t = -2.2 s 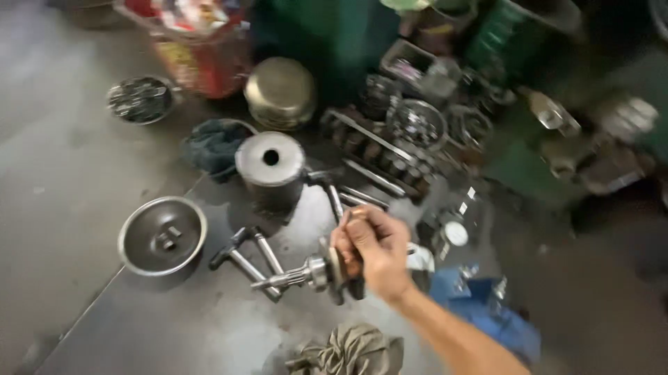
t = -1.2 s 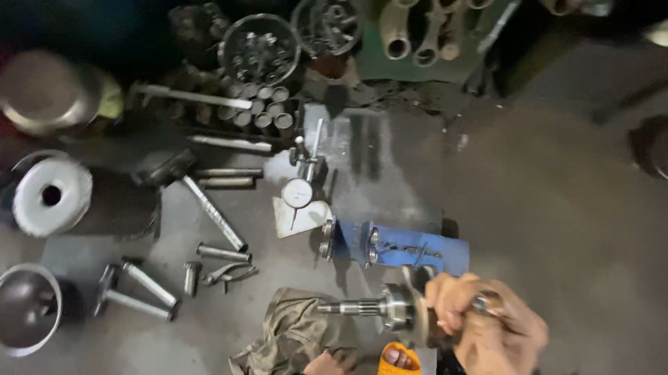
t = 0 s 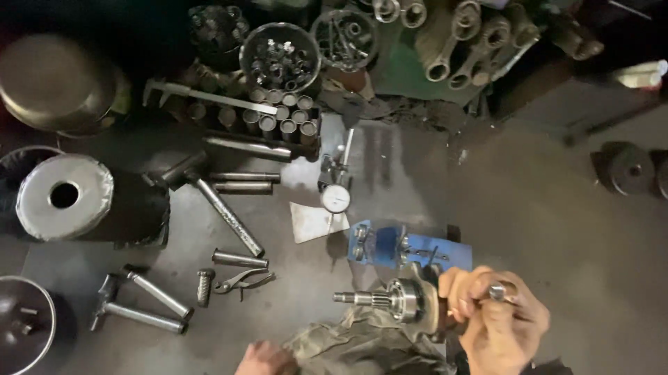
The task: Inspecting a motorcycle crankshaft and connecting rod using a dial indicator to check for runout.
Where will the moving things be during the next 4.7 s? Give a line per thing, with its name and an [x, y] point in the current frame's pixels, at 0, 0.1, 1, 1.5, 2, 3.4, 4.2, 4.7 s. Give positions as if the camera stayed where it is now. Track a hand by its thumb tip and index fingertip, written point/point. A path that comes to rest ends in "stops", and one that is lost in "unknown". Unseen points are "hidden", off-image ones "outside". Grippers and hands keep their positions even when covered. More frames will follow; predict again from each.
steel crankshaft with copper connecting rod: [426, 301] [423, 300] [414, 281] [402, 258] [406, 257] [374, 248] [370, 253] [370, 253]
dial indicator on magnetic base: [335, 197] [335, 197] [335, 197] [331, 190] [333, 184] [330, 173] stops
crumpled olive rag: [350, 349] [356, 348] [347, 322] [347, 322] [347, 322] [347, 322] [339, 355] [353, 360]
left hand: [282, 374]/[284, 357] [291, 349]/[293, 331] [352, 296]/[354, 290] [324, 185]/[316, 152] [327, 173]/[323, 136] [340, 245]/[341, 230] [333, 366]/[332, 356] [315, 345]/[313, 338]
right hand: [499, 302]/[472, 294] [496, 300]/[470, 292] [461, 272]/[444, 268] [447, 236]/[436, 239] [452, 247]/[445, 244] [393, 226]/[386, 223] [357, 358]/[360, 348] [392, 345]/[403, 327]

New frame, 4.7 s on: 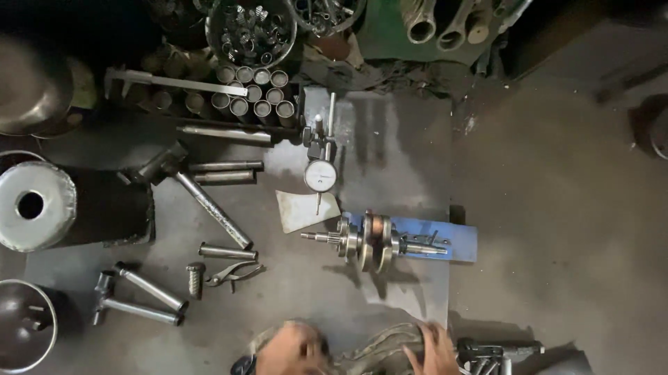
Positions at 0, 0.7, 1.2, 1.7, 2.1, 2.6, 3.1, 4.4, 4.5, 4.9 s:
steel crankshaft with copper connecting rod: [375, 243] [384, 233] [387, 233] [386, 232] [385, 232] [378, 234] [381, 231] [371, 228] stops
left hand: [320, 342]/[318, 335] [346, 257]/[333, 221] [359, 243]/[343, 211] [360, 243]/[344, 210] [360, 244]/[345, 211] [357, 243]/[345, 213] [336, 231]/[346, 211] [342, 232]/[348, 217] stops
right hand: [400, 337]/[412, 317] [473, 241]/[466, 235] [441, 231]/[438, 241] [435, 246]/[437, 232] [448, 226]/[436, 236] [433, 248]/[435, 236] [442, 232]/[436, 239] [396, 239]/[400, 235] [403, 239]/[408, 236] [432, 237]/[444, 229]

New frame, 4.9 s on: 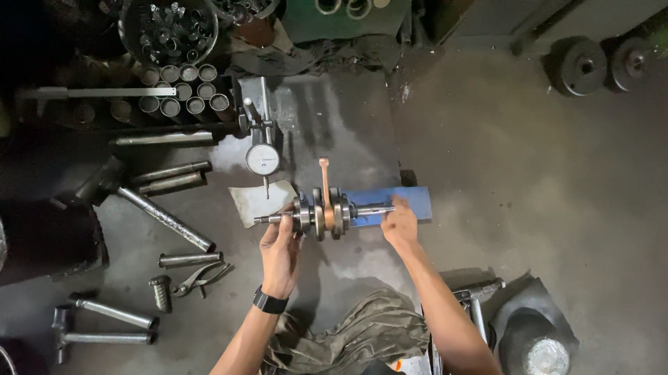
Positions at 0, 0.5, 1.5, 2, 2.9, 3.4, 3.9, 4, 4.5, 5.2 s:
blue adjustable truing stand: [376, 203] [388, 204] [384, 203] [409, 206] [389, 204] [389, 205] [389, 206] [392, 205] [415, 201] [388, 201]
right hand: [384, 211]/[393, 201] [339, 227]/[338, 193] [339, 227]/[337, 196] [357, 211]/[362, 191] [340, 225]/[340, 201] [343, 223]/[344, 197] [348, 222]/[346, 201] [352, 219]/[352, 197] [368, 234]/[367, 186] [344, 220]/[348, 193]

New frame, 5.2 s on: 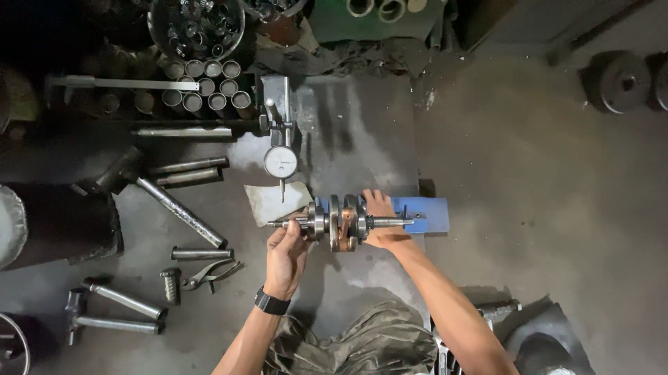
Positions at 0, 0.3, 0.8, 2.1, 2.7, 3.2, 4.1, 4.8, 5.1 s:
blue adjustable truing stand: [404, 211] [376, 205] [376, 205] [376, 205] [376, 205] [376, 205] [376, 205] [389, 210] [381, 211]
left hand: [291, 221]/[306, 217] [292, 220]/[306, 214] [291, 225]/[295, 205] [310, 232]/[300, 205] [310, 231]/[299, 205] [309, 232]/[298, 205] [311, 239]/[305, 214] stops
right hand: [357, 227]/[363, 200] [364, 222]/[365, 197] [389, 209]/[389, 223] [388, 212]/[385, 207] [391, 206]/[387, 212] [390, 210]/[387, 212] [371, 225]/[370, 208] [420, 219]/[427, 215] [414, 220]/[390, 200]

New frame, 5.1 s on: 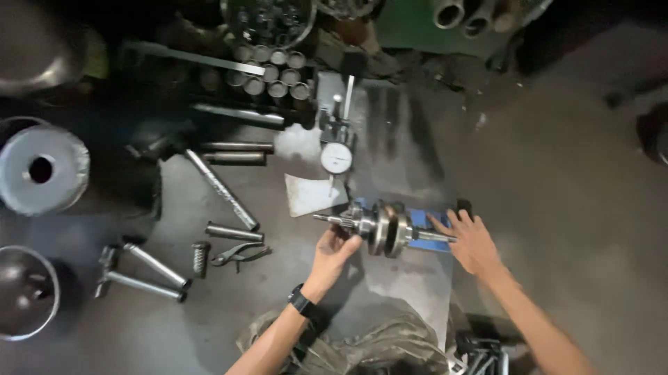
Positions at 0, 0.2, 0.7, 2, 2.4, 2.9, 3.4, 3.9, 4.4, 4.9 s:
steel crankshaft with copper connecting rod: [387, 229] [389, 227] [399, 226] [397, 233] [395, 233] [399, 239] [399, 238] [400, 237] [386, 235] [380, 235]
dial indicator on magnetic base: [336, 156] [336, 156] [336, 156] [347, 175] [344, 183] [348, 179] [350, 176] [352, 176] [332, 184] [323, 185]
left hand: [356, 239]/[352, 220] [356, 238]/[351, 213] [329, 211]/[327, 181] [330, 159]/[333, 124] [337, 175]/[329, 166] [343, 158]/[352, 164] [359, 149]/[358, 166] [357, 149]/[360, 165] [320, 165]/[330, 168] [327, 179]/[318, 162]
right hand: [455, 242]/[435, 217] [446, 244]/[439, 224] [497, 228]/[503, 218] [455, 222]/[451, 216] [452, 226]/[448, 221] [460, 228]/[453, 224] [459, 228]/[453, 223] [458, 229]/[453, 225] [458, 225]/[451, 223] [444, 229]/[440, 228]

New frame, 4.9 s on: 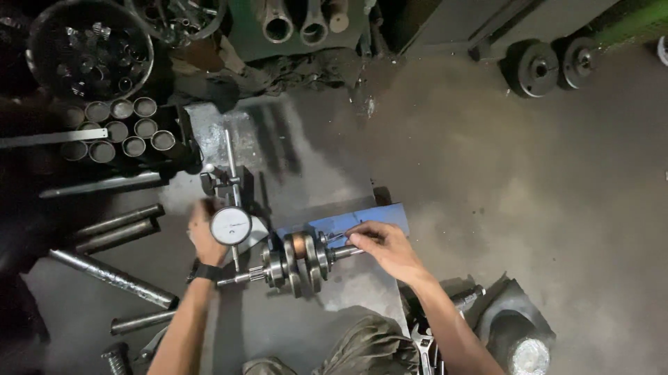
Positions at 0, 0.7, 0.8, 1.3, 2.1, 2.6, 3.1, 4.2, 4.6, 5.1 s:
steel crankshaft with copper connecting rod: [301, 261] [315, 256] [316, 255] [319, 254] [320, 255] [319, 255] [317, 254] [318, 254] [317, 254] [313, 252]
dial indicator on magnetic base: [231, 224] [252, 215] [253, 215] [255, 216] [255, 217] [255, 217] [254, 218] [252, 218] [252, 218] [241, 217]
left hand: [232, 217]/[215, 202] [229, 194]/[216, 163] [234, 193]/[215, 162] [236, 196]/[212, 162] [238, 197]/[213, 163] [237, 197]/[213, 164] [236, 197]/[213, 163] [238, 197]/[213, 162] [237, 198]/[211, 163] [228, 229]/[196, 203]
right hand: [354, 238]/[352, 236] [359, 235]/[360, 238] [364, 233]/[362, 239] [363, 239]/[364, 248] [372, 231]/[366, 242] [366, 249]/[367, 245] [368, 239]/[364, 241] [366, 246]/[366, 246] [363, 255]/[365, 241] [366, 238]/[361, 237]

